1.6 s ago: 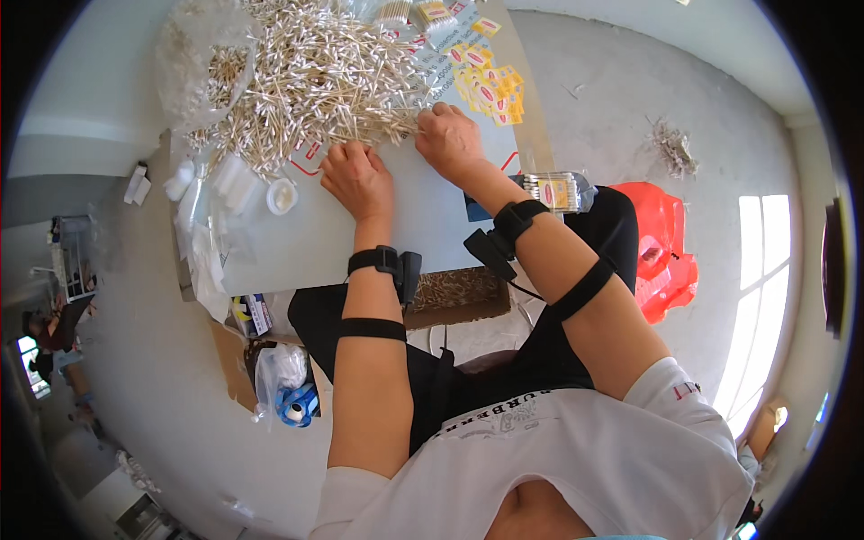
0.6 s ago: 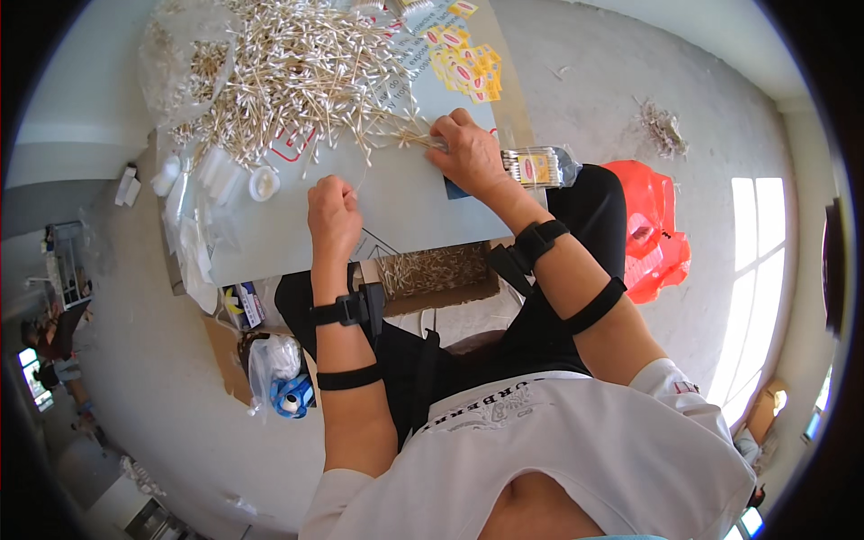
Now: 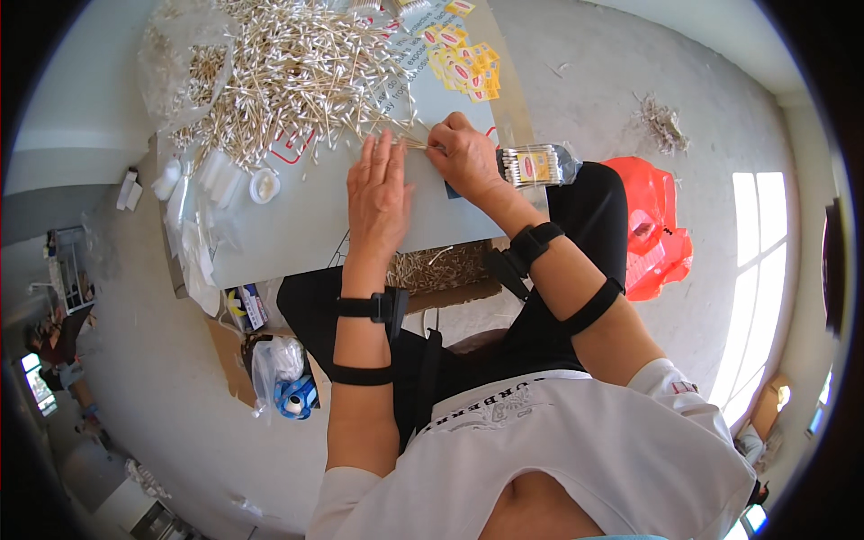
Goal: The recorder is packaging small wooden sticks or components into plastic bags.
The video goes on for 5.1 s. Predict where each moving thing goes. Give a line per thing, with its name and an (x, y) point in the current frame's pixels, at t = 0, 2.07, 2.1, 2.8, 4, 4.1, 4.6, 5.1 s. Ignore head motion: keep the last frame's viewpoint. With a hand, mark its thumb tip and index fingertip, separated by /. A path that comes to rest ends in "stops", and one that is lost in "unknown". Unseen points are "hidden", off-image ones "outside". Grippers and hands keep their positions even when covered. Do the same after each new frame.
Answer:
bunch of cotton swabs: (412, 140) (421, 184) (420, 187) (435, 199) (422, 198) (427, 196) stops
left hand: (413, 186)/(404, 148) (397, 205)/(392, 180) (396, 204)/(393, 181) (421, 212)/(421, 188) (427, 207)/(419, 191) (427, 207)/(421, 191) unknown
right hand: (432, 147)/(436, 145) (446, 189)/(451, 184) (444, 190)/(450, 186) (442, 184)/(451, 178) (381, 153)/(389, 142) (382, 143)/(388, 137) (376, 160)/(380, 157) (412, 142)/(414, 139)

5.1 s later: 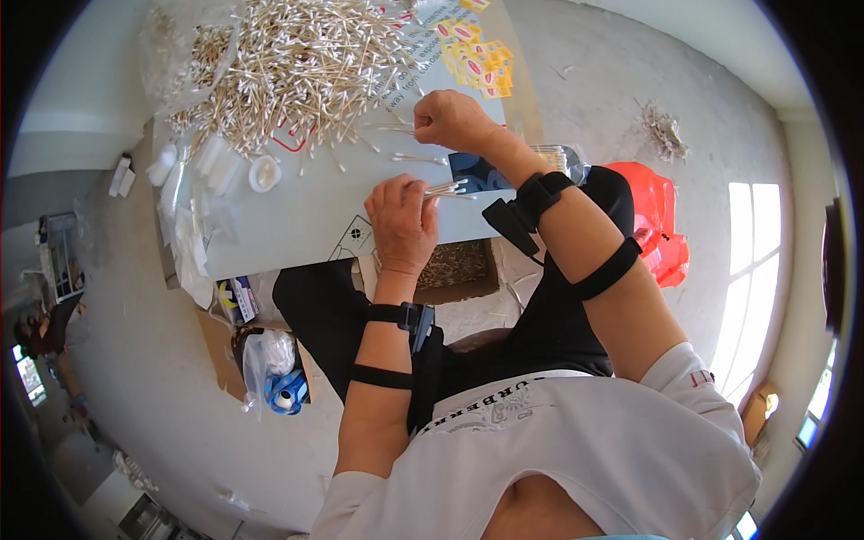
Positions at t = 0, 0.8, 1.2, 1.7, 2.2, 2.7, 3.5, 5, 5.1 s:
bunch of cotton swabs: (440, 190) (434, 182) (441, 178) (438, 181) (439, 180) (440, 178) (432, 172) (448, 181) (448, 179)
left hand: (434, 203)/(427, 187) (441, 194)/(413, 155) (444, 193)/(419, 155) (443, 193)/(418, 156) (445, 192)/(417, 156) (444, 194)/(419, 153) (408, 167)/(392, 139) (456, 203)/(433, 152) unknown
right hand: (420, 135)/(423, 132) (425, 158)/(430, 153) (403, 114)/(408, 107) (396, 113)/(398, 107) (428, 131)/(435, 125) (411, 112)/(411, 109) (465, 151)/(465, 128) (463, 181)/(467, 180) (462, 179)/(466, 178)

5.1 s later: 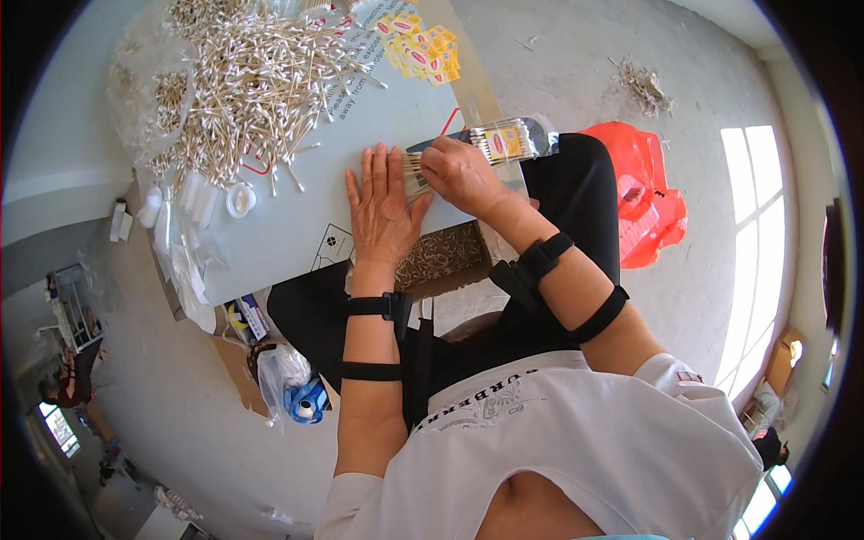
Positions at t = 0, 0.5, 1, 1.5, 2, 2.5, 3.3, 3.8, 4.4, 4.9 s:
right hand: (427, 170)/(431, 169) (432, 162)/(439, 158) (434, 163)/(434, 158) (441, 171)/(439, 169) (440, 161)/(434, 139) (436, 185)/(438, 181) (439, 150)/(432, 125) (442, 153)/(431, 127) (426, 140)/(418, 118) (437, 182)/(419, 150)

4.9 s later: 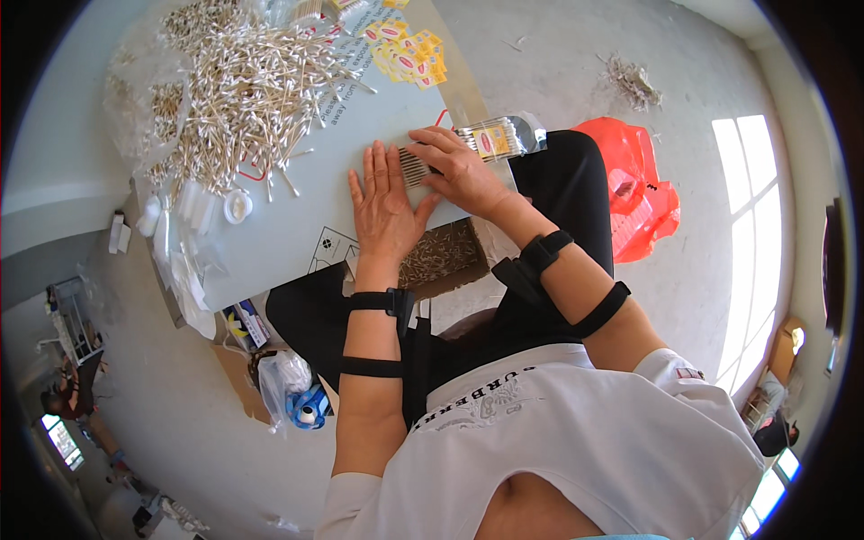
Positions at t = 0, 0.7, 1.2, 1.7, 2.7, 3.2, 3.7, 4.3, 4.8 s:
right hand: (429, 182)/(410, 152) (433, 181)/(435, 179) (435, 181)/(428, 171) (432, 180)/(426, 161) (430, 180)/(413, 145) (429, 180)/(416, 149) (437, 196)/(418, 162) (424, 180)/(409, 158) (426, 174)/(414, 142)

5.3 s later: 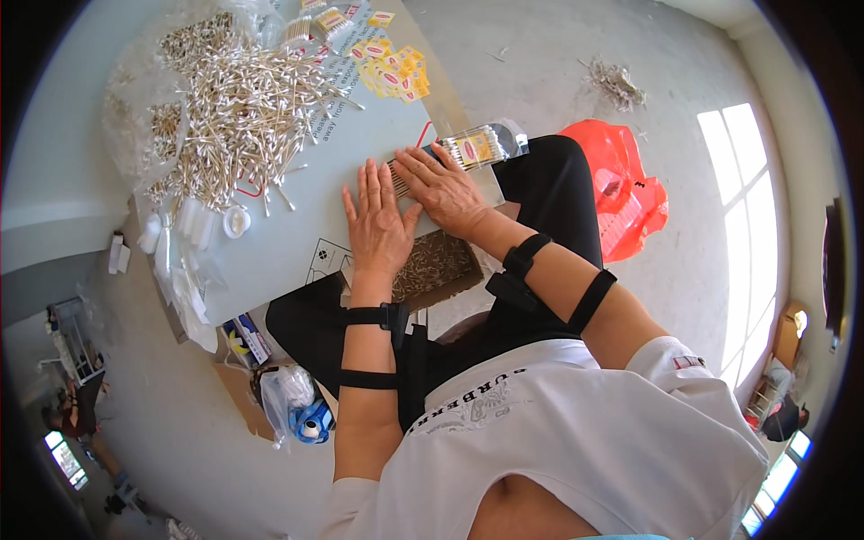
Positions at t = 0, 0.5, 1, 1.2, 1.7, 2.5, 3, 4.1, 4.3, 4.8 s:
bunch of cotton swabs: (397, 178) (394, 176) (421, 166) (431, 163) (429, 163) (464, 154) hidden hidden hidden hidden
single cotton swab: hidden hidden hidden hidden hidden hidden hidden (318, 211) (371, 275) hidden
right hand: (417, 197)/(396, 163) (418, 195)/(398, 166) (463, 159)/(458, 125) (462, 161)/(458, 129) (497, 118)/(489, 115) (498, 117)/(484, 120) (365, 176)/(362, 162) (396, 209)/(387, 194) (400, 214)/(397, 200) (377, 194)/(374, 178)

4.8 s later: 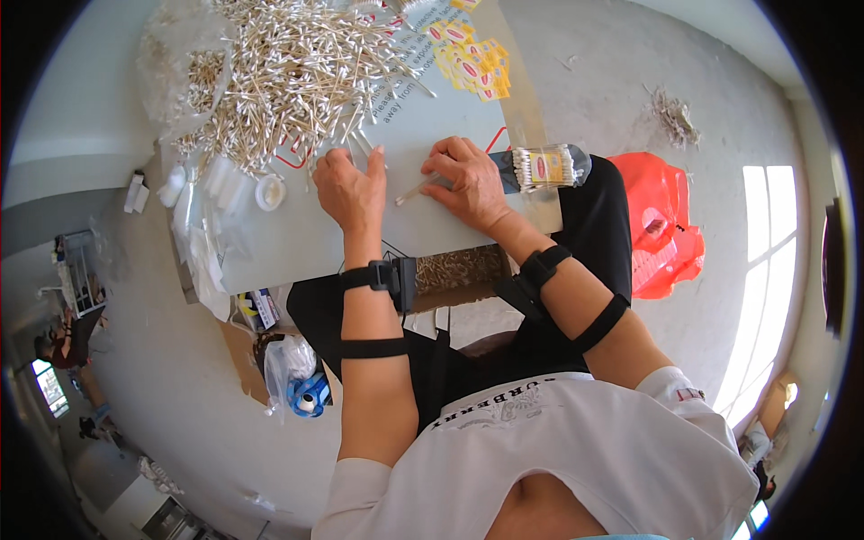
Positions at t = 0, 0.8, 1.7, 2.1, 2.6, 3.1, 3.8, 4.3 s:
bunch of cotton swabs: (417, 189) (424, 182) (423, 185) (429, 180) (438, 182) (428, 195) stops
left hand: (370, 151)/(347, 156) (407, 181)/(401, 176) (382, 165)/(376, 153) (409, 184)/(406, 172) (415, 178)/(412, 172) (372, 144)/(359, 146) (375, 154)/(370, 155) (368, 143)/(362, 145)
right hand: (432, 190)/(433, 173) (433, 193)/(423, 161) (432, 189)/(426, 148) (445, 186)/(437, 152) (448, 190)/(445, 163) (432, 165)/(435, 145) (422, 159)/(426, 156) (413, 126)/(415, 125)

